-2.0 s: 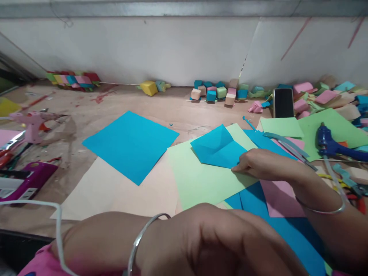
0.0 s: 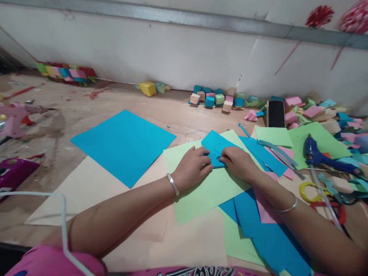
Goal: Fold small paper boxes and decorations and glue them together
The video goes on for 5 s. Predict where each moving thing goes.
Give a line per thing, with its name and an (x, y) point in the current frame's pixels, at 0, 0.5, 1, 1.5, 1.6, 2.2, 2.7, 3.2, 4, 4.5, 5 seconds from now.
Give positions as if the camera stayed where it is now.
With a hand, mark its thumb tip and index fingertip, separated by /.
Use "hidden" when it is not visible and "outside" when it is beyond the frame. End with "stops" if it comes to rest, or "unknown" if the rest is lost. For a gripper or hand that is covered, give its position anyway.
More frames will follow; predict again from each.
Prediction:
left hand: (213, 166)/(210, 169) (212, 166)/(213, 166) (211, 167)/(211, 169) (212, 168)/(212, 168) (212, 168)/(211, 169) (215, 170)/(214, 168) (214, 170)/(214, 169) (224, 181)/(226, 165) (211, 176)/(202, 176) (209, 165)/(198, 165) (207, 157)/(204, 153)
right hand: (221, 157)/(224, 161) (221, 155)/(224, 159) (221, 154)/(223, 157) (222, 155)/(225, 158) (221, 157)/(225, 158) (220, 158)/(225, 158) (229, 162)/(233, 157) (236, 161)/(237, 159) (236, 162)/(236, 159) (244, 147)/(233, 140) (231, 152)/(220, 150)

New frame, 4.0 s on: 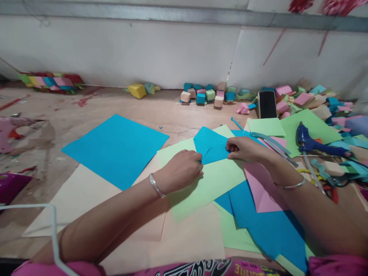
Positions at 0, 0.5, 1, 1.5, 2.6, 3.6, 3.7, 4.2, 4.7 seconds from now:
left hand: (205, 173)/(196, 174) (202, 162)/(192, 163) (201, 155)/(198, 151) (198, 151)/(195, 151) (202, 165)/(204, 155) (204, 161)/(204, 156) (204, 159)/(204, 156) (205, 159)/(203, 156) (207, 158)/(203, 157)
right hand: (230, 157)/(229, 153) (237, 141)/(226, 135) (224, 147)/(213, 146) (226, 149)/(208, 142) (210, 155)/(217, 155) stops

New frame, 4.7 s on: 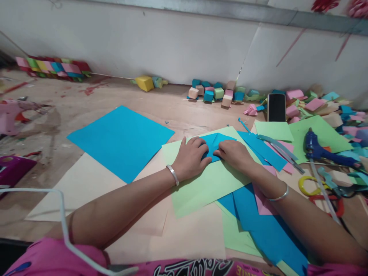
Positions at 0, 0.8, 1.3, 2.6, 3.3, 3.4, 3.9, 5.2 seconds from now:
left hand: (212, 157)/(208, 155) (210, 162)/(209, 153) (212, 159)/(209, 152) (204, 154)/(207, 155) (205, 162)/(209, 165) (205, 162)/(209, 167) (212, 165)/(207, 169) (210, 165)/(218, 161)
right hand: (215, 152)/(222, 153) (214, 158)/(221, 158) (230, 154)/(236, 155) (234, 151)/(228, 158) (220, 155)/(222, 157) (219, 156)/(222, 158) (219, 159)/(225, 158) (218, 159)/(227, 161)

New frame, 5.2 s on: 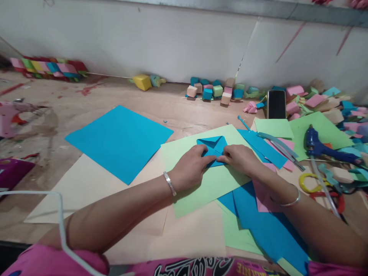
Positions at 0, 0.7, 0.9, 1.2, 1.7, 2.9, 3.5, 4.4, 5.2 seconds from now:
left hand: (209, 164)/(218, 159) (208, 169)/(210, 173) (207, 168)/(205, 172) (204, 169)/(200, 175) (204, 170)/(199, 177) (209, 172)/(207, 176) (210, 168)/(206, 163) (203, 150)/(202, 153) (204, 151)/(201, 153)
right hand: (218, 157)/(227, 159) (217, 157)/(227, 160) (217, 157)/(227, 160) (217, 157)/(227, 160) (214, 163)/(227, 159) (229, 163)/(222, 156) (226, 160)/(217, 156) (220, 154)/(218, 154) (217, 158)/(211, 149)

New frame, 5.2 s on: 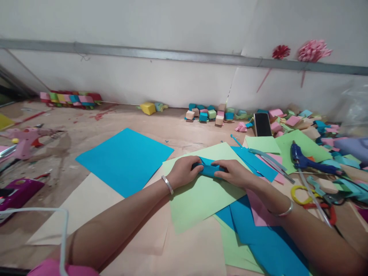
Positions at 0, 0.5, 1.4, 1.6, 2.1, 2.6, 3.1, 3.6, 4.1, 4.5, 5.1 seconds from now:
small folded blue paper: (208, 167) (209, 167) (209, 159) (209, 158) (208, 157) (207, 160) (210, 162) (208, 163) (208, 160) (201, 160) (208, 174)
left hand: (202, 167)/(200, 169) (203, 167)/(200, 160) (205, 158)/(205, 158) (205, 159)/(205, 157) (206, 160)/(205, 155) (205, 160)/(205, 158) (209, 165)/(207, 161) (203, 161)/(204, 159) (208, 167)/(205, 149) (205, 161)/(201, 163) (213, 179)/(214, 174)
right hand: (215, 173)/(209, 165) (214, 171)/(214, 158) (216, 162)/(218, 161) (216, 162)/(217, 159) (216, 161)/(214, 159) (216, 161)/(214, 159) (218, 155)/(221, 163) (215, 163)/(212, 159) (216, 166)/(212, 160) (210, 173)/(205, 163) (209, 175)/(207, 179)

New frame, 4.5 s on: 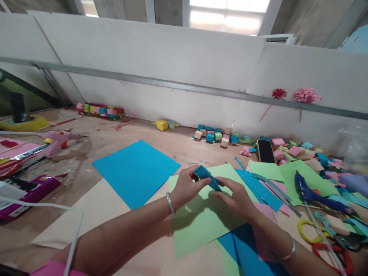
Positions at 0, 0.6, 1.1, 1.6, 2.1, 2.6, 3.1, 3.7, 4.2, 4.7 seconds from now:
small folded blue paper: (208, 178) (214, 193) (216, 188) (217, 189) (215, 185) (216, 186) (211, 180) (216, 194) (216, 191) (220, 197)
left hand: (213, 179)/(209, 180) (219, 197)/(220, 193) (214, 189)/(211, 191) (211, 185)/(210, 191) (213, 185)/(210, 187) (213, 181)/(214, 181) (222, 187)/(224, 179) (218, 189)/(222, 191) (218, 186)/(218, 196) (221, 196)/(219, 204)
right hand: (216, 193)/(212, 181) (215, 195)/(212, 198) (218, 188)/(214, 190) (218, 188)/(216, 190) (219, 186)/(219, 192) (216, 191)/(213, 183) (219, 191)/(212, 178) (227, 187)/(220, 178) (226, 186)/(223, 186) (226, 192)/(222, 193)

